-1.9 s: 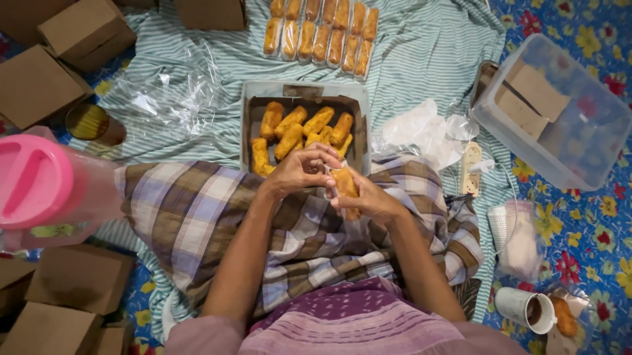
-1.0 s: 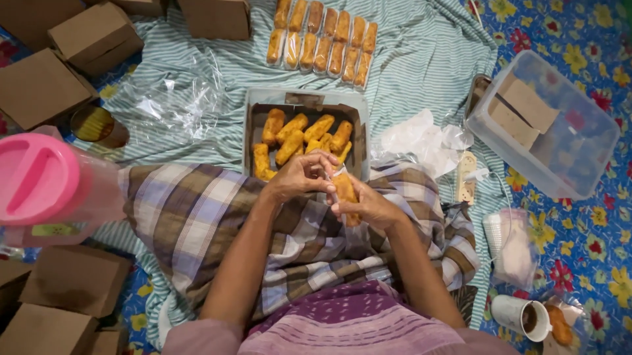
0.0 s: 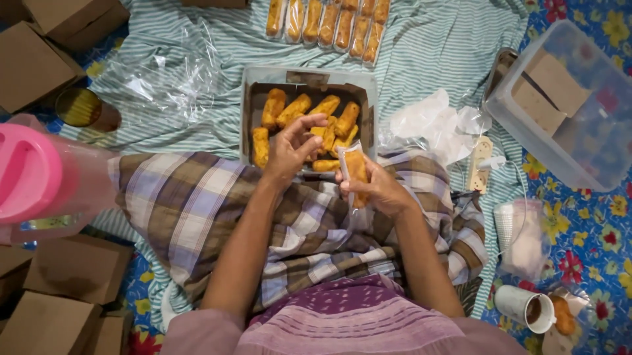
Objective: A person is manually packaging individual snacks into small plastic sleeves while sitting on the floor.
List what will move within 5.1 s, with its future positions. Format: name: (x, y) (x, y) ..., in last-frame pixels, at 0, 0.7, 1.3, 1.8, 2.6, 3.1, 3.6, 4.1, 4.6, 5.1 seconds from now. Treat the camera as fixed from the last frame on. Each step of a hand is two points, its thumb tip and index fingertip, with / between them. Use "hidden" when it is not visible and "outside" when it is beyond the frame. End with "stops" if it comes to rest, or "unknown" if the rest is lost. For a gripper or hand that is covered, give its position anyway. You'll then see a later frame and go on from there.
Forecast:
golden fried snack in a clear plastic sleeve: (357, 176) (352, 191) (352, 198) (352, 188) (373, 145) (396, 134) stops
left hand: (322, 139)/(322, 116) (315, 166)/(342, 164) (317, 171)/(342, 168) (317, 163)/(341, 159) (319, 129)/(320, 146) (330, 152)/(332, 137) (339, 166)/(353, 157) (361, 175)/(359, 142) (364, 178)/(366, 142) (366, 190)/(368, 147)
right hand: (343, 187)/(343, 161) (339, 208)/(336, 167) (335, 213)/(332, 176) (337, 201)/(336, 170) (392, 123)/(371, 117) (435, 117)/(401, 114) (441, 125)/(410, 118) (431, 126)/(401, 118) (433, 125)/(407, 115) (401, 129)/(408, 115)

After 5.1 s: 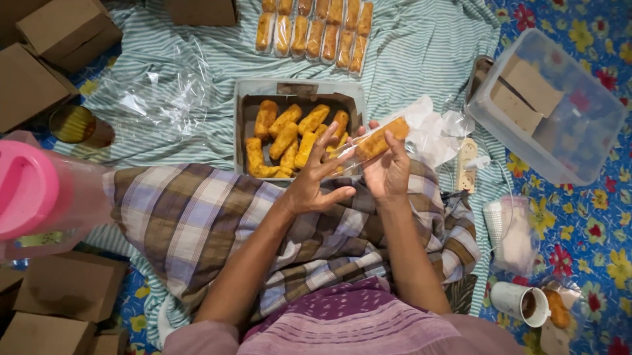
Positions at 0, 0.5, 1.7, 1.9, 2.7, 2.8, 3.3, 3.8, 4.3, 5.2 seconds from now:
golden fried snack in a clear plastic sleeve: (381, 139) (379, 140) (386, 137) (381, 140) (349, 166) (346, 169) (350, 160) (347, 162) (358, 155) (350, 154)
left hand: (358, 192)/(358, 150) (353, 177)/(348, 154) (327, 149)/(332, 154) (325, 143)/(319, 155) (316, 151)/(343, 146) (314, 150)/(341, 142) (318, 148)/(345, 143) (316, 149)/(344, 142) (318, 151)/(345, 157) (318, 151)/(346, 136)
right hand: (388, 133)/(394, 120) (383, 134)/(389, 123) (396, 133)/(390, 121) (391, 136)/(386, 122) (350, 169)/(344, 138) (345, 171)/(339, 141) (353, 158)/(345, 131) (386, 138)/(348, 136) (401, 134)/(360, 134) (390, 133)/(352, 129)

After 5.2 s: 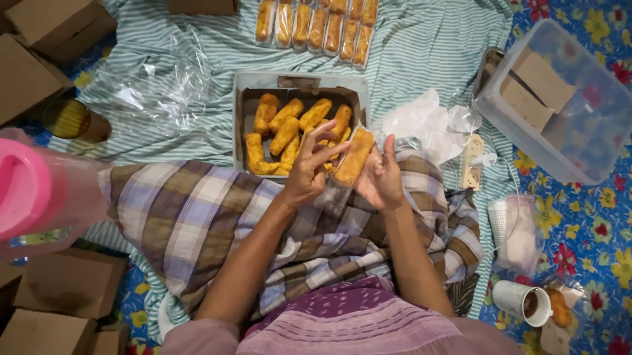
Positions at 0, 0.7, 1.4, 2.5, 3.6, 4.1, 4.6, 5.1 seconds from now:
golden fried snack in a clear plastic sleeve: (354, 157) (367, 160) (348, 171) (362, 163) (365, 154) (372, 154) (368, 156) (363, 158)
left hand: (320, 154)/(350, 140) (322, 165)/(351, 166) (319, 161)/(348, 145) (318, 164)/(349, 162) (323, 163)/(357, 155) (320, 167)/(355, 154) (319, 167)/(352, 153) (321, 162)/(351, 154)
right hand: (396, 136)/(356, 131) (411, 140)/(370, 139) (383, 150)/(343, 142) (401, 148)/(364, 135) (407, 139)/(370, 134) (417, 140)/(379, 134) (411, 142)/(374, 135) (397, 141)/(364, 136)

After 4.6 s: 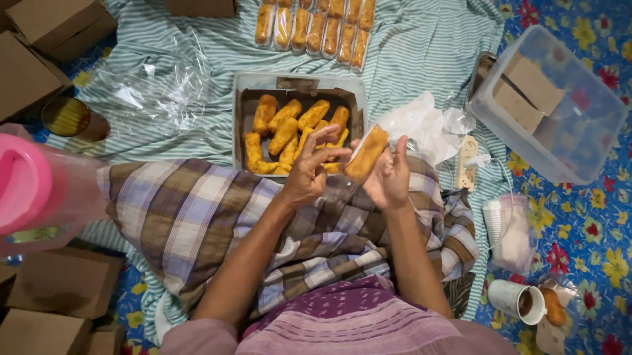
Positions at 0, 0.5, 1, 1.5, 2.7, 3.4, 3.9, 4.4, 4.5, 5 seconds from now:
golden fried snack in a clear plastic sleeve: (366, 154) (362, 156) (348, 173) (342, 184) (343, 184) (344, 182) (384, 144) stops
left hand: (319, 163)/(351, 149) (320, 159)/(350, 151) (317, 156)/(342, 138) (326, 157)/(335, 154) (318, 151)/(336, 156) (319, 154)/(333, 143) (334, 165)/(335, 165) (340, 166)/(355, 159) (337, 166)/(358, 158) (341, 174)/(362, 156)
right hand: (408, 140)/(372, 133) (394, 139)/(362, 134) (352, 165)/(344, 144) (334, 193)/(334, 157) (335, 195)/(329, 160) (334, 187)/(332, 156) (393, 129)/(385, 127) (392, 129)/(384, 126) (389, 130)/(384, 126) (378, 139)/(390, 130)

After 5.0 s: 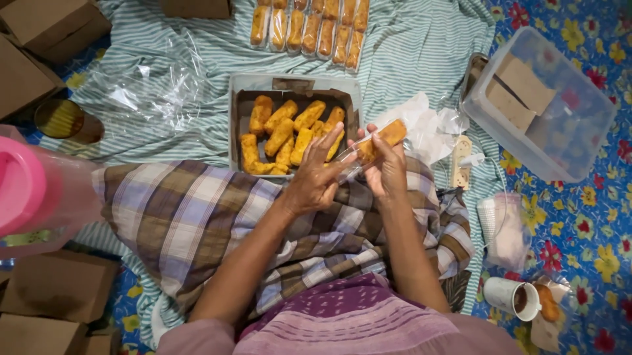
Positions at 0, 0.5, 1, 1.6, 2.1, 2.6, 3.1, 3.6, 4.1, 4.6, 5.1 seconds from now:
left hand: (338, 174)/(359, 156) (335, 176)/(359, 155) (337, 169)/(356, 156) (350, 173)/(352, 148) (355, 178)/(350, 160) (348, 165)/(343, 164) (346, 160)/(340, 161) (346, 163)/(337, 164) (342, 164)/(333, 161) (334, 160)/(334, 158) (357, 177)/(347, 163)
right hand: (374, 139)/(385, 130) (372, 139)/(384, 132) (374, 139)/(382, 131) (369, 139)/(381, 132) (367, 140)/(384, 132) (361, 144)/(379, 135) (362, 141)/(378, 131) (361, 143)/(375, 132) (344, 155)/(377, 133) (357, 153)/(394, 133) (353, 151)/(390, 133)

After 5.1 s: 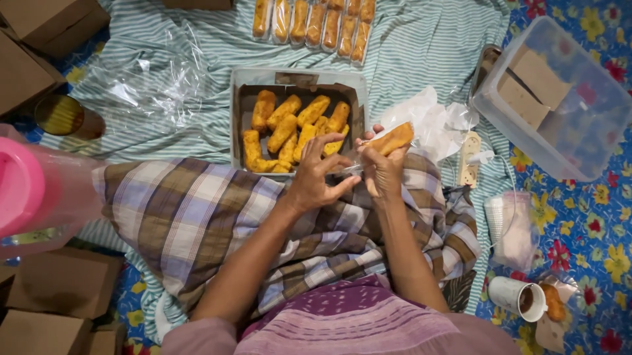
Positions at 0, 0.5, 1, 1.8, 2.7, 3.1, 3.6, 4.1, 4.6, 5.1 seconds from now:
golden fried snack in a clear plastic sleeve: (386, 143) (379, 145) (375, 145) (372, 143) (376, 145) (377, 142) (382, 138) (382, 140) (366, 148) (344, 159)
left hand: (360, 179)/(350, 165) (359, 173)/(349, 163) (350, 164)/(346, 164) (346, 158)/(340, 158) (342, 157)/(336, 157) (337, 152)/(334, 155) (324, 139)/(324, 136) (341, 158)/(340, 154) (325, 145)/(332, 132) (337, 161)/(353, 157)
right hand: (356, 151)/(395, 132) (349, 154)/(386, 136) (344, 158)/(381, 138) (344, 168)/(376, 133) (350, 168)/(378, 132) (347, 164)/(381, 129) (355, 156)/(387, 123) (352, 162)/(388, 124) (348, 180)/(373, 128) (346, 198)/(354, 140)

